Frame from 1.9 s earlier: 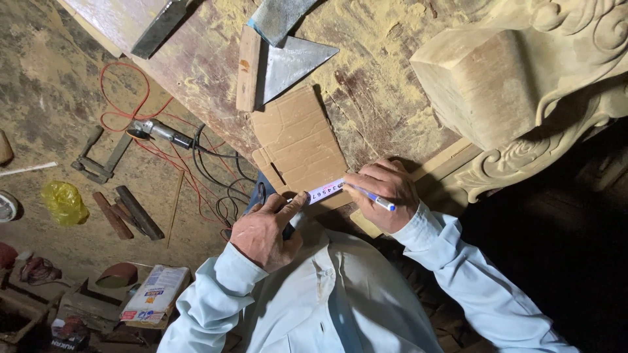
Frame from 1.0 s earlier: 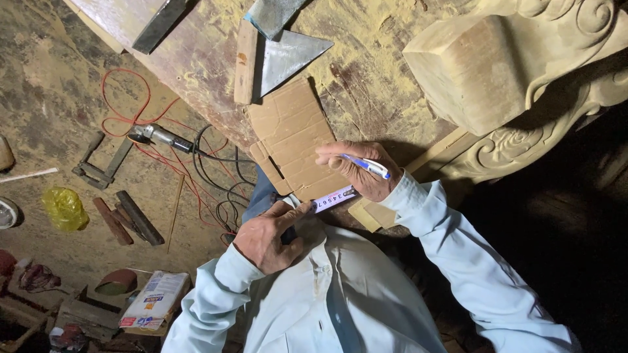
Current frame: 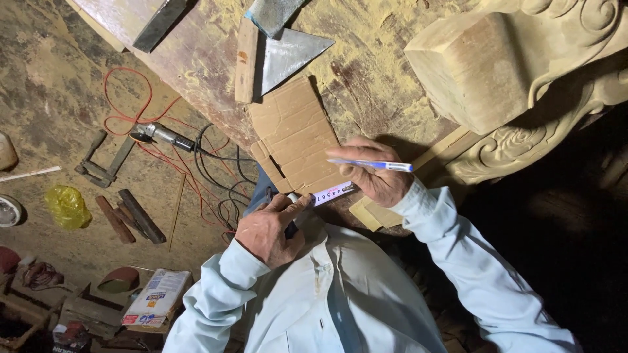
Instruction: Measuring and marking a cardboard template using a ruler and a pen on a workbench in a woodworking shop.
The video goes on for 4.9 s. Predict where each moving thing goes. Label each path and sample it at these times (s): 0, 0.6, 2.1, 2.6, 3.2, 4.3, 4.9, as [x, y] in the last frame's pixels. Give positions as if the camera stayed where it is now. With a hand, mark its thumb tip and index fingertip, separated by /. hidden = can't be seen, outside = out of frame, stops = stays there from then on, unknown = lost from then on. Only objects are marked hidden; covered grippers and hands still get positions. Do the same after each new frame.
blue and white ballpoint pen: [373, 164] [378, 192] [379, 193] [377, 194] [370, 183] stops
right hand: [342, 165]/[327, 150] [352, 187]/[351, 187] [352, 186]/[351, 187] [352, 187]/[349, 187] [348, 183]/[340, 179] [351, 181]/[344, 179] [351, 183]/[347, 182]

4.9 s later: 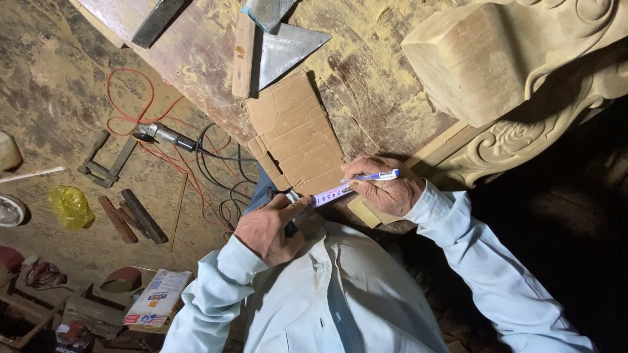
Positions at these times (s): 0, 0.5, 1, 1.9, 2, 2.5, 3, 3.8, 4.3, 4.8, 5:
brown cardboard template: [296, 135] [296, 135] [296, 135] [296, 135] [296, 135] [296, 135] [296, 135] [294, 134] [282, 140] [266, 148] [276, 157]
blue and white ballpoint pen: [371, 176] [370, 184] [370, 190] [370, 190] [371, 192] [370, 202] [406, 200] [324, 186] [317, 187] [292, 187] [295, 194]
black tape measure: [286, 225] [286, 225] [287, 224] [287, 225] [288, 225] [280, 237] [205, 245] [165, 10] [163, 4] stops
triangular metal square with wooden handle: [273, 53] [273, 53] [273, 53] [273, 53] [273, 53] [273, 53] [273, 53] [273, 53] [273, 49] [222, 68] [236, 143]
left hand: [298, 240]/[311, 199] [299, 238]/[312, 197] [299, 239]/[311, 197] [299, 239]/[311, 197] [299, 239]/[311, 197] [289, 250]/[310, 212] [213, 242]/[193, 181] [207, 3]/outside [238, 35]/[255, 3] [198, 45]/[196, 9] [209, 116]/[223, 108]
right hand: [348, 178]/[345, 177] [348, 186]/[346, 184] [348, 190]/[345, 189] [346, 190]/[346, 189] [346, 191]/[347, 190] [346, 195]/[348, 192] [406, 195]/[382, 170] [295, 206]/[322, 174] [307, 195]/[314, 190] [283, 184]/[293, 182] [280, 192]/[288, 195]

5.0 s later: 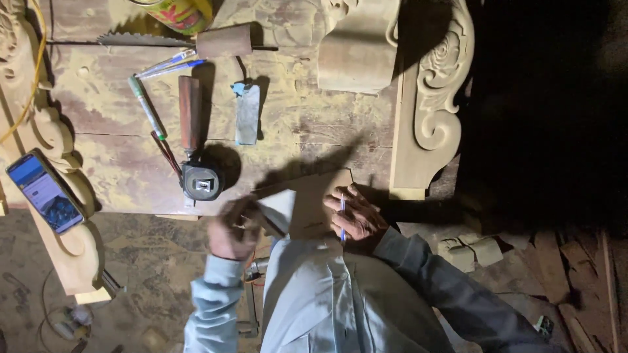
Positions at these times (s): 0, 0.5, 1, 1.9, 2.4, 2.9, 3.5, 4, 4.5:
brown cardboard template: [308, 204] [298, 199] [298, 199] [290, 202] [278, 197] [283, 196] [302, 167] stops
blue and white ballpoint pen: [342, 218] [372, 214] [384, 215] [365, 184] [358, 190] [363, 198] [357, 200] [333, 178] [338, 172]
triangular metal square with wooden handle: [274, 211] [330, 199] [350, 220] [341, 202] [337, 203] [344, 214] [338, 213] [325, 229] [330, 216]
left hand: [255, 212]/[258, 201] [318, 207]/[315, 207] [348, 220]/[348, 224] [332, 199]/[322, 202] [312, 221]/[287, 219] [299, 221]/[277, 208] [339, 223]/[305, 225] [311, 237]/[306, 232] [317, 223]/[309, 228]
right hand: [331, 223]/[339, 222] [347, 217]/[365, 213] [375, 219]/[373, 219] [352, 182]/[364, 187] [345, 196]/[357, 194] [351, 207]/[361, 202] [344, 204]/[358, 203] [326, 186]/[330, 184] [328, 183]/[338, 179]

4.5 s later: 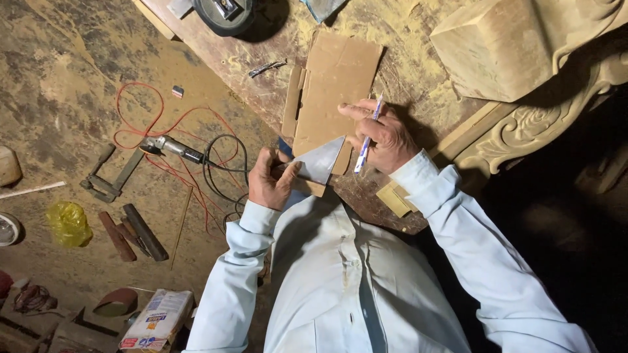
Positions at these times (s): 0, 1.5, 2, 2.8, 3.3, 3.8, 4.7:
right hand: [347, 137]/[363, 141] [344, 151]/[356, 145] [341, 142]/[358, 143] [340, 140]/[358, 142] [341, 141]/[359, 143] [341, 140]/[358, 143] [342, 136]/[346, 132]

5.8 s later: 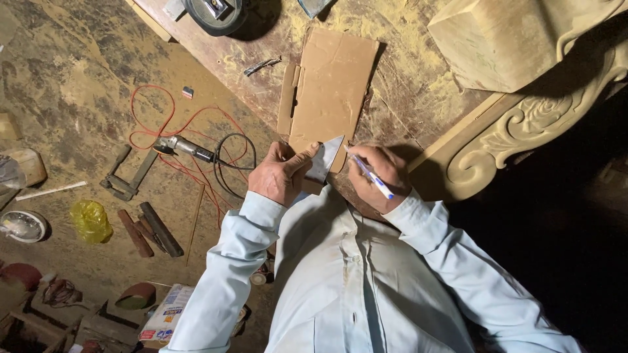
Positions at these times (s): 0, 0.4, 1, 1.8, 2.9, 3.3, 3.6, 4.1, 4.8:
blue and white ballpoint pen: [369, 174] [344, 182] [346, 193] [356, 189] [351, 185] [360, 207] [366, 146] [362, 139] [358, 222]
triangular metal square with wooden handle: [321, 162] [322, 162] [323, 161] [321, 161] [322, 161] [322, 162] [313, 170] [227, 229] [201, 161]
left hand: [309, 165]/[317, 144] [308, 165]/[317, 145] [308, 164]/[316, 146] [309, 164]/[315, 149] [309, 164]/[316, 148] [309, 166]/[315, 150] [303, 172]/[304, 148] [223, 230]/[216, 228] [194, 161]/[194, 156]
right hand: [352, 159]/[349, 149] [338, 171]/[337, 163] [329, 177]/[330, 170] [340, 167]/[338, 157] [339, 166]/[339, 158] [332, 184]/[334, 183] [347, 142]/[340, 125] [364, 128]/[346, 123] [345, 204]/[345, 196]

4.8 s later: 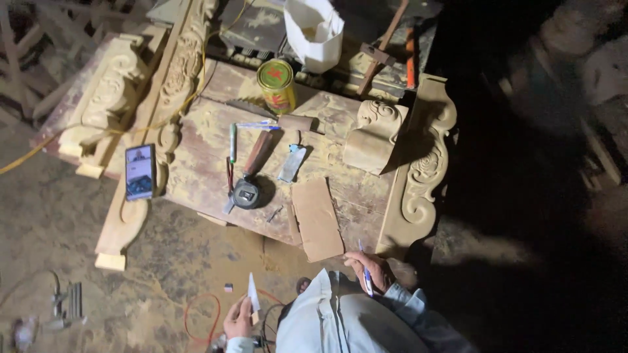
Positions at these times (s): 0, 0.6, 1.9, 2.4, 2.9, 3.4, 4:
blue and white ballpoint pen: [365, 270] [389, 292] [353, 230] [344, 231] [361, 229] [354, 223] [356, 219]
triangular metal square with wooden handle: [253, 298] [258, 295] [320, 269] [326, 265] [323, 244] [317, 236] [303, 213]
left hand: [249, 298]/[248, 297] [252, 292]/[253, 298] [313, 268]/[304, 269] [319, 263]/[313, 257] [313, 243]/[309, 242] [311, 231]/[305, 231] [290, 217]/[290, 218]
right hand: [350, 262]/[347, 256] [376, 272]/[377, 266] [344, 231]/[333, 224] [342, 246]/[331, 232] [351, 231]/[357, 232] [343, 224]/[348, 227] [342, 219]/[350, 224]

